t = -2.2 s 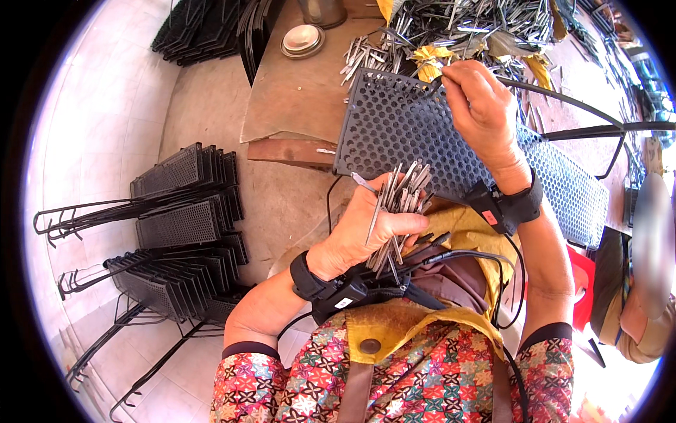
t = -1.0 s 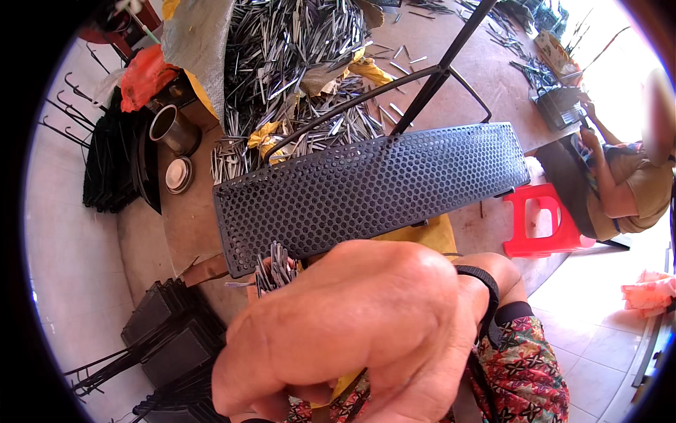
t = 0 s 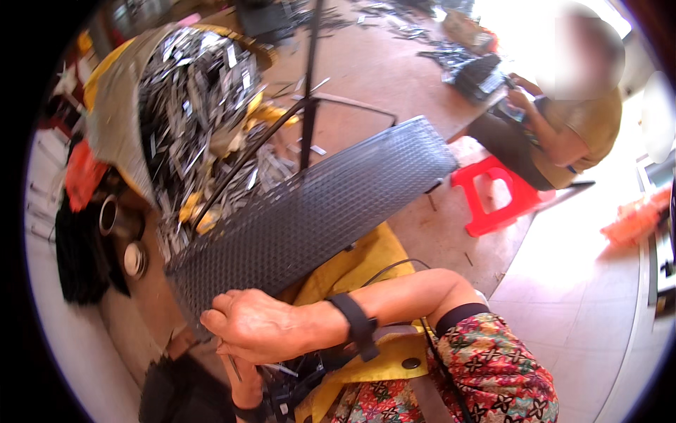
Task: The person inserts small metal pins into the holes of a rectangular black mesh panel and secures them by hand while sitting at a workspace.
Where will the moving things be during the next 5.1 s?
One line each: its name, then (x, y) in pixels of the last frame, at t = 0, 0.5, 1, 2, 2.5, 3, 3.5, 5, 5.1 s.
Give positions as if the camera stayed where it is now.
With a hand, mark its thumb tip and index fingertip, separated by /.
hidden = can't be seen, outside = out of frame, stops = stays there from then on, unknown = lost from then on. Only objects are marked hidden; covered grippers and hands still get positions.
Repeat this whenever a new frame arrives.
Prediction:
bundle of metal pins: (235, 362) (254, 343) (247, 339) (241, 337) (243, 334) stops
metal pin: hidden hidden (237, 269) (261, 244) (251, 255) (202, 239) hidden hidden hidden
metal pin: hidden hidden hidden (227, 268) (227, 268) (227, 268) (238, 263) (212, 247) hidden
left hand: (259, 339)/(249, 321) (273, 338)/(266, 324) (267, 335)/(253, 319) (257, 329)/(246, 314) (259, 328)/(246, 312) (257, 328)/(247, 315) (257, 328)/(245, 314) (264, 331)/(251, 314) (265, 331)/(252, 315)
right hand: (228, 350)/(223, 327) (247, 316)/(249, 309) (245, 244)/(245, 245) (260, 221)/(260, 219) (250, 228)/(250, 223) (208, 225)/(203, 225) (225, 246)/(229, 226) (216, 234)/(215, 230) (218, 255)/(213, 245)

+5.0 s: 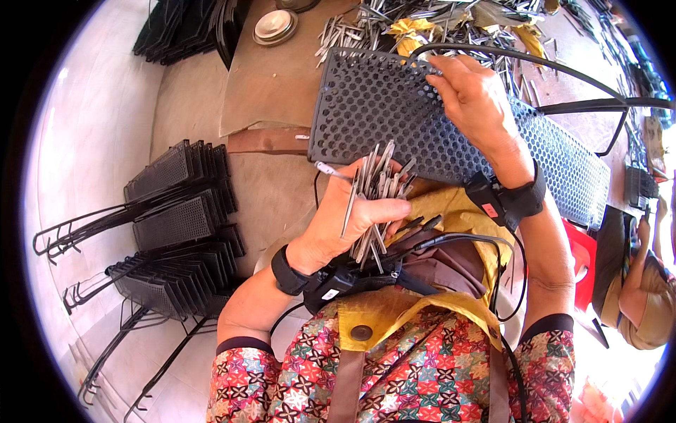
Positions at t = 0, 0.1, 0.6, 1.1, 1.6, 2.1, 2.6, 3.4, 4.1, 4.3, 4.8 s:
bundle of metal pins: (376, 194) (375, 194) (382, 208) (383, 203) (382, 202) (381, 203) (382, 203) (382, 204) (381, 201) (383, 201) (393, 215)
few metal pins: hidden hidden (432, 140) (477, 82) (460, 79) (439, 76) (448, 70) (458, 82) hidden hidden hidden
left hand: (409, 208)/(399, 177) (408, 208)/(398, 177) (414, 225)/(411, 189) (413, 222)/(409, 189) (413, 222)/(409, 190) (410, 222)/(407, 187) (411, 221)/(408, 189) (413, 222)/(408, 190) (413, 214)/(411, 185) (411, 210)/(411, 194) (419, 234)/(416, 203)
right hand: (438, 75)/(441, 70) (429, 94)/(431, 81) (462, 116)/(456, 125) (501, 80)/(500, 83) (479, 77)/(482, 80) (442, 66)/(455, 69) (457, 56)/(471, 64) (474, 79)/(480, 81) (400, 270)/(365, 242) (410, 265)/(386, 233) (519, 87)/(516, 83)

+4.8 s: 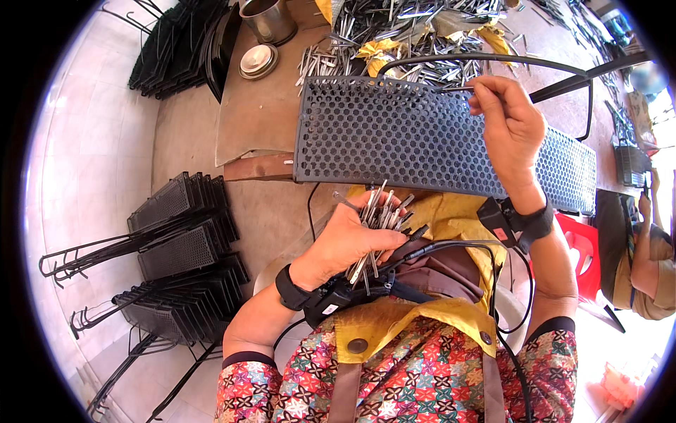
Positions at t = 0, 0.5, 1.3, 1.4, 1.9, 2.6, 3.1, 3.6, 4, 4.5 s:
bundle of metal pins: (377, 224) (376, 223) (376, 228) (377, 228) (376, 227) (381, 243) (378, 226) (374, 222) (361, 217) (413, 169)
metal pin: (455, 90) (434, 93) hidden hidden hidden hidden hidden hidden hidden hidden
metal pin: hidden hidden (445, 128) (457, 115) (447, 94) hidden hidden hidden hidden hidden
left hand: (403, 239)/(397, 211) (401, 240)/(396, 210) (402, 246)/(402, 220) (402, 246)/(402, 219) (401, 242)/(399, 218) (409, 254)/(409, 225) (402, 238)/(403, 213) (398, 236)/(399, 213) (382, 206)/(380, 180) (447, 176)/(423, 137)
right hand: (478, 87)/(475, 83) (451, 98)/(443, 91) (473, 121)/(467, 127) (482, 112)/(477, 117) (465, 91)/(465, 87) (367, 204)/(359, 183) (487, 78)/(489, 72) (457, 102)/(457, 101) (396, 243)/(382, 212) (427, 220)/(425, 229)

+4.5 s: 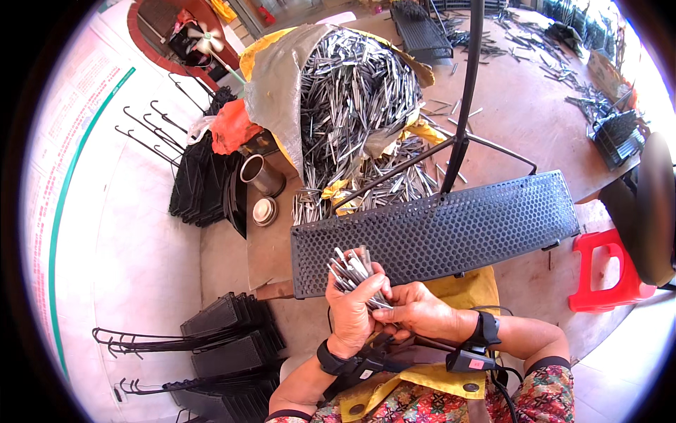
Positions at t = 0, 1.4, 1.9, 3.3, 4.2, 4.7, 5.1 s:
bundle of metal pins: (357, 278) (363, 278) (342, 308) (309, 310) stops
metal pin: hidden hidden (347, 271) (293, 231) hidden hidden hidden
metal pin: hidden hidden hidden hidden (320, 297) (322, 300) (313, 249)
left hand: (380, 277)/(361, 254) (383, 278)/(378, 269) (360, 318)/(360, 308) (320, 308)/(317, 297) (316, 306)/(314, 293) (319, 309)/(315, 297) (322, 309)/(317, 301)
right hand: (377, 310)/(381, 316) (398, 271)/(380, 278) (354, 260)/(351, 258) (293, 222)/(292, 219) (299, 228)/(297, 223) (312, 285)/(315, 281) (307, 231)/(312, 227)

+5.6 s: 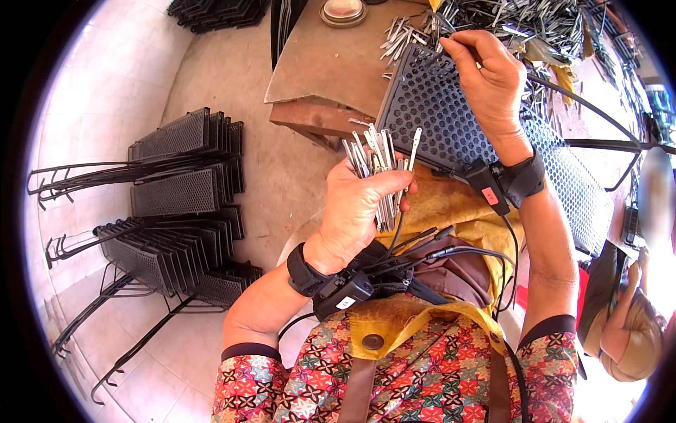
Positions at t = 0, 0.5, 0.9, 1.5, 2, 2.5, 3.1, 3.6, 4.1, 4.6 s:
metal pin: (415, 147) (413, 144) (412, 142) (461, 57) (450, 60) hidden hidden hidden hidden hidden
metal pin: hidden hidden hidden hidden hidden (420, 178) (427, 56) hidden hidden hidden
metal pin: hidden hidden hidden hidden hidden hidden (408, 172) (407, 168) (435, 123) (426, 54)
left hand: (405, 174)/(401, 158) (406, 172)/(398, 158) (407, 171)/(397, 155) (404, 176)/(404, 158) (408, 176)/(404, 165) (411, 176)/(413, 169) (407, 175)/(403, 164) (404, 170)/(401, 162) (404, 168)/(405, 162) (410, 172)/(408, 165)
right hand: (445, 42)/(455, 40) (441, 54)/(440, 51) (422, 76)/(431, 66) (472, 43)/(477, 41) (448, 71)/(448, 62) (438, 149)/(436, 143) (442, 41)/(448, 38) (425, 65)/(417, 58) (453, 97)/(453, 94) (441, 53)/(440, 48)

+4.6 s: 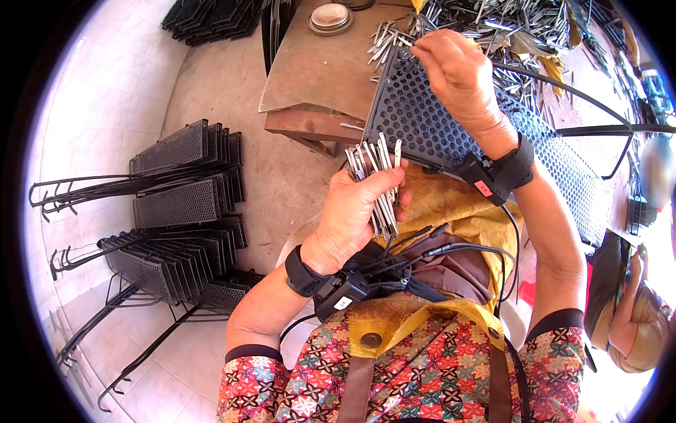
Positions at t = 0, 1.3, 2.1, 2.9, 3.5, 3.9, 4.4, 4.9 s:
metal pin: hidden (399, 157) (404, 159) (439, 57) hidden hidden hidden hidden
metal pin: hidden hidden hidden (398, 151) (417, 161) (447, 64) hidden hidden
metal pin: hidden hidden hidden hidden hidden (406, 157) (404, 155) (425, 61)
right hand: (424, 53)/(422, 48) (431, 50)/(436, 46) (421, 81)/(421, 67) (448, 58)/(447, 51) (429, 130)/(428, 130) (465, 52)/(467, 50) (420, 108)/(423, 103) (437, 47)/(441, 39)

